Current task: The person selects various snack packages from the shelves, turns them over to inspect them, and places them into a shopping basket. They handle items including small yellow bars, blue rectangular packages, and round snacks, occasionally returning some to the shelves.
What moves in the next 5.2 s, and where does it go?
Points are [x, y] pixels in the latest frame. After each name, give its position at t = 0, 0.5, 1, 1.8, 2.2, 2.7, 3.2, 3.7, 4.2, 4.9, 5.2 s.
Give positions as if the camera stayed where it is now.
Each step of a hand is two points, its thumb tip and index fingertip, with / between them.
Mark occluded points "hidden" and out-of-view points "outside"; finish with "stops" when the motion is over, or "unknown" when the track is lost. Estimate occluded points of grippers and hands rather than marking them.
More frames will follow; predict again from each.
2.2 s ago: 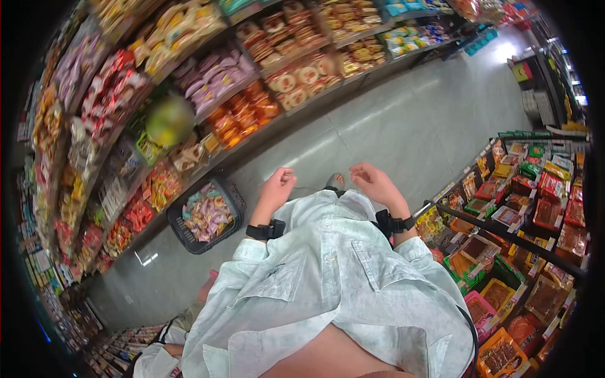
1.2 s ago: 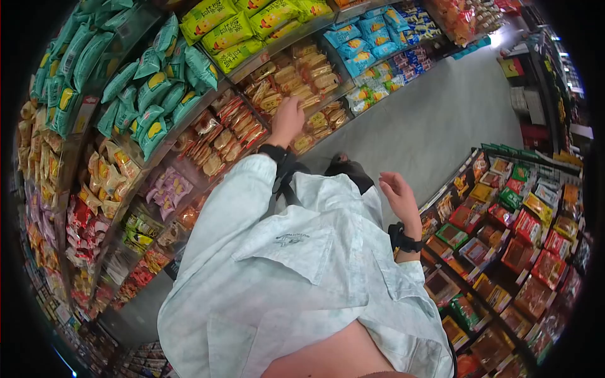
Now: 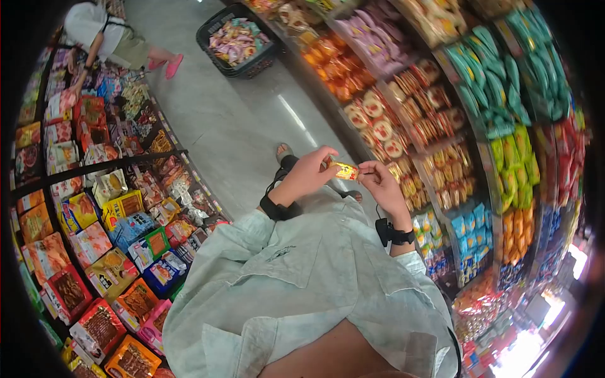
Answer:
small yellow snack bar: [344, 171] [241, 93] hidden hidden hidden hidden hidden hidden hidden hidden hidden
small yellow snack bar: hidden hidden hidden hidden hidden hidden hidden hidden [436, 221] [374, 226] [314, 151]
left hand: [337, 170]/[335, 156] [232, 97]/[231, 94] [193, 26]/[187, 27] [209, 46]/[216, 45] [231, 80]/[239, 78] [308, 169]/[314, 166] [409, 189]/[410, 186] [452, 196]/[461, 195] [426, 228]/[432, 213] [360, 229]/[369, 216] [300, 141]/[301, 134]
right hand: [361, 177]/[361, 168] [256, 89]/[254, 84] [215, 7]/[215, 4] [240, 56]/[248, 57] [249, 112]/[258, 109] [305, 228]/[312, 226] [347, 267]/[350, 267] [386, 280]/[386, 279] [418, 273]/[422, 268] [381, 225]/[383, 223] [320, 159]/[331, 159]

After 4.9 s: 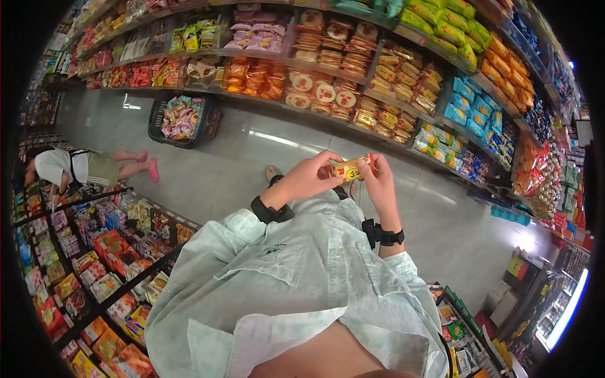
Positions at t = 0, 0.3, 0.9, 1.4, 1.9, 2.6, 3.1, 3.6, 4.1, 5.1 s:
small yellow snack bar: [352, 169] [258, 149] [193, 126] hidden hidden hidden hidden hidden hidden hidden
round rice cracker packet: hidden hidden hidden hidden hidden hidden hidden hidden [251, 68] [145, 118]
left hand: [339, 180]/[340, 163] [244, 151]/[244, 146] [189, 140]/[192, 140] [144, 114]/[146, 115] [175, 101]/[178, 99] [203, 129]/[205, 126] [250, 99]/[248, 98] [248, 114]/[242, 112] [223, 107]/[222, 104] [149, 129]/[152, 129]
right hand: [358, 163]/[362, 160] [264, 151]/[274, 145] [192, 120]/[202, 115] [156, 85]/[157, 84] [199, 79]/[203, 76] [246, 90]/[250, 87] [319, 50]/[321, 46] [318, 34]/[319, 30] [267, 60]/[265, 63] [146, 106]/[148, 106]

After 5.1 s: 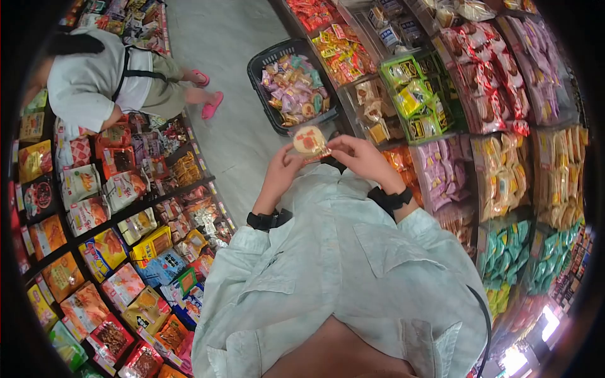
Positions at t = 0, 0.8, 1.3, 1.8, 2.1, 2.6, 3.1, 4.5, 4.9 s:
round rice cracker packet: hidden hidden hidden hidden hidden hidden [425, 258] [312, 153] hidden
left hand: [300, 156]/[295, 145] [344, 130]/[343, 124] [326, 190]/[328, 184] [371, 222]/[372, 215] [412, 257]/[414, 250] [466, 241]/[468, 235] [421, 255]/[422, 253] [303, 166]/[306, 166] [297, 109]/[299, 106]
right hand: [335, 153]/[331, 147] [372, 134]/[372, 125] [373, 234]/[378, 228] [402, 268]/[405, 261] [416, 296]/[419, 290] [400, 317]/[402, 314] [417, 288]/[419, 283] [328, 167]/[328, 155] [332, 103]/[328, 90]

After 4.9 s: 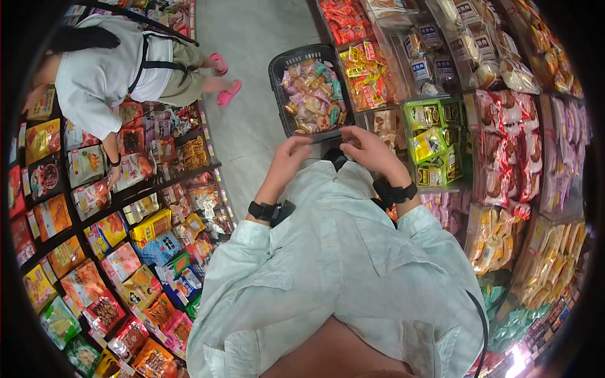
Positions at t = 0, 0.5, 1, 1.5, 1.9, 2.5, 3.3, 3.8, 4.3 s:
round rice cracker packet: hidden hidden hidden hidden hidden hidden [381, 269] [318, 213] hidden
left hand: [308, 147]/[311, 142] [338, 148]/[341, 145] [317, 195]/[319, 194] [338, 227]/[338, 226] [381, 267]/[380, 264] [368, 276]/[367, 272] [335, 255]/[341, 248] [306, 219]/[307, 204] [299, 162]/[298, 150]
right hand: [344, 148]/[343, 131] [369, 159]/[371, 147] [349, 250]/[357, 241] [362, 281]/[366, 275] [403, 297]/[406, 292] [414, 277]/[416, 270] [377, 282]/[385, 279] [325, 233]/[327, 224] [350, 153]/[350, 143]

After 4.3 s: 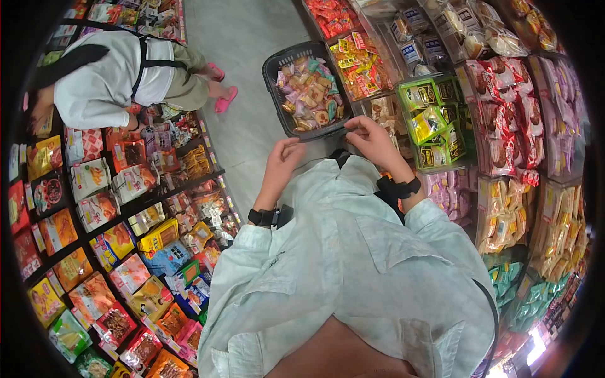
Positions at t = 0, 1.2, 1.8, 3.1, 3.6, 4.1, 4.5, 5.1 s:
round rice cracker packet: hidden hidden hidden [426, 253] [339, 211] [328, 130] [335, 92] hidden
left hand: [299, 150]/[297, 139] [325, 221]/[327, 218] [376, 258]/[377, 253] [349, 229]/[352, 223] [322, 214]/[326, 196] [307, 143]/[298, 126] [340, 155]/[342, 147] [323, 219]/[326, 215]
right hand: [349, 136]/[348, 127] [363, 266]/[367, 261] [422, 279]/[426, 274] [428, 266]/[432, 259] [353, 217]/[352, 206] [347, 149]/[344, 125] [369, 141]/[367, 125] [368, 232]/[372, 221]

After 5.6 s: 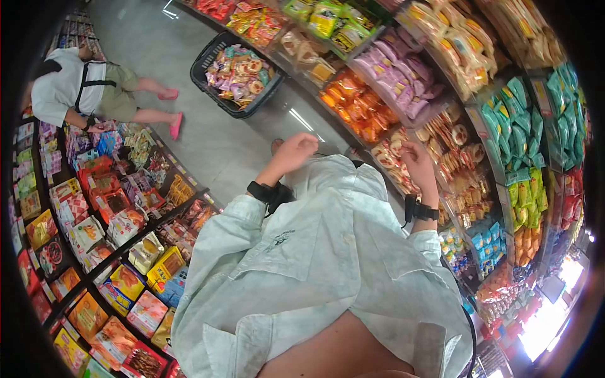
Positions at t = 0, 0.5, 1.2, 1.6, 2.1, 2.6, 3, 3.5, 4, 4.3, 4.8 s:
round rice cracker packet: hidden hidden hidden hidden [441, 160] [366, 145] [274, 133] [199, 83] hidden hidden hidden
left hand: [314, 145]/[316, 142] [381, 177]/[378, 172] [360, 177]/[358, 170] [316, 165]/[315, 159] [395, 160]/[391, 151] [363, 159]/[358, 143] [275, 148]/[263, 135] [210, 103]/[197, 93] [204, 80]/[206, 76] [218, 89]/[223, 84] [272, 135]/[278, 130]
right hand: [402, 151]/[403, 144] [440, 164]/[447, 154] [437, 156]/[439, 153] [439, 154]/[440, 153] [450, 160]/[450, 157] [385, 155]/[385, 143] [294, 143]/[294, 130] [222, 82]/[220, 70] [221, 46]/[220, 41] [260, 74]/[263, 66] [342, 168]/[348, 163]

